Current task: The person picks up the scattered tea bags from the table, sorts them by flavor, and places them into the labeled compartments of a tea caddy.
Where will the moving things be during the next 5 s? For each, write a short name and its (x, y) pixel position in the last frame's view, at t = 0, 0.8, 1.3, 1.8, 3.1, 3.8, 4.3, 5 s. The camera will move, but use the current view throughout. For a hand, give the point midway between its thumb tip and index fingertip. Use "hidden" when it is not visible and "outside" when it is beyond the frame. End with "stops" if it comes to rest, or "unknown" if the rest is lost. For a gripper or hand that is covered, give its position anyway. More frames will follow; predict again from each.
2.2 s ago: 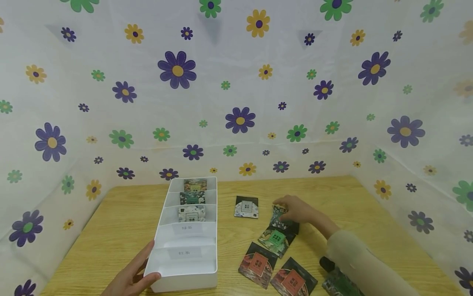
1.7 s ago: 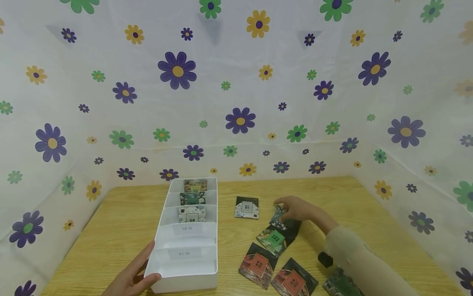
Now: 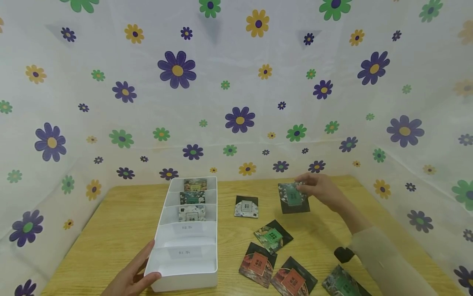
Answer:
dark teal tea bag: (293, 197) (265, 186) (239, 184) (220, 183) (195, 192) (190, 198) stops
right hand: (295, 184) (271, 173) (247, 172) (229, 171) (205, 180) (199, 192) (200, 192) (209, 181)

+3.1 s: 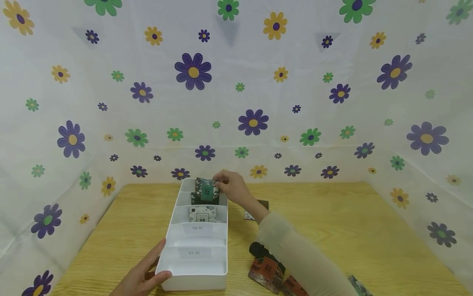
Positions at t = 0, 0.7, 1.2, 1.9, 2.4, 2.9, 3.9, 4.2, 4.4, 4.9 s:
white and black tea bag: (257, 210) (257, 210) (257, 210) (257, 210) (257, 210) (257, 210) (262, 211) (264, 211) stops
right hand: (217, 181) (211, 193) (212, 193) (221, 182) (243, 182) (253, 193) (267, 211) (269, 212) (271, 212) (263, 198)

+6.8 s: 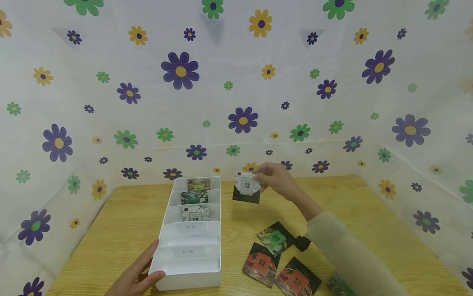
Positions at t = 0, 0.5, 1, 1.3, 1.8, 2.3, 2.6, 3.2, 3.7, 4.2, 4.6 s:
white and black tea bag: (247, 187) (222, 186) (204, 197) (198, 205) (195, 213) stops
right hand: (255, 175) (233, 174) (215, 185) (210, 193) (204, 205) (204, 207) (204, 206) (211, 196) (241, 181) (262, 190) (265, 218)

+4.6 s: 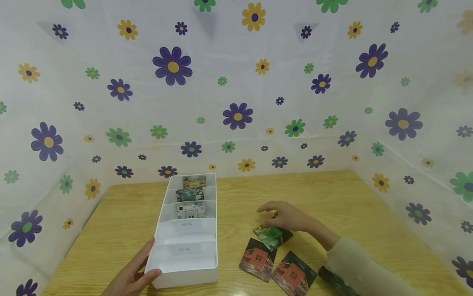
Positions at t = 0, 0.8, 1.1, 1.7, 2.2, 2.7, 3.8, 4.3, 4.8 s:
bright green tea bag: (273, 235) (275, 234) (277, 230) (276, 226) (279, 223) (281, 212) (236, 172) (215, 163) (202, 162)
right hand: (261, 214) (263, 227) (265, 222) (263, 214) (270, 207) (275, 196) (243, 159) (225, 152) (212, 151)

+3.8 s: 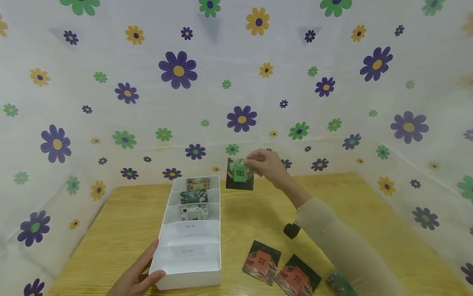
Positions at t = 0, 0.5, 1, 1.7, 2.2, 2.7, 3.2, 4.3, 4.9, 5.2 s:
bright green tea bag: (240, 174) (220, 165) (207, 165) (197, 179) (196, 185) stops
right hand: (246, 161) (229, 154) (216, 153) (209, 169) (207, 179) (210, 175) (229, 170) (280, 210) (263, 239) (258, 250)

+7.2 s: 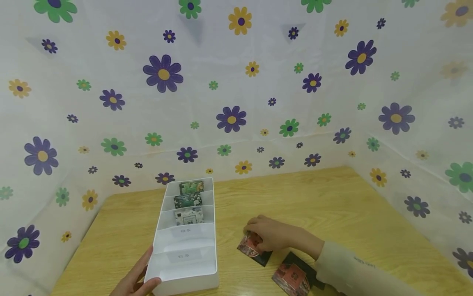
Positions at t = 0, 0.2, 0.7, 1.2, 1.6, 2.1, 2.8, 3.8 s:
red and black tea bag: (254, 248) (256, 248) (260, 237) (242, 221) (209, 227) (188, 250) (183, 265) (184, 266)
right hand: (250, 235) (252, 236) (254, 222) (241, 205) (217, 209) (196, 231) (191, 253) (192, 251)

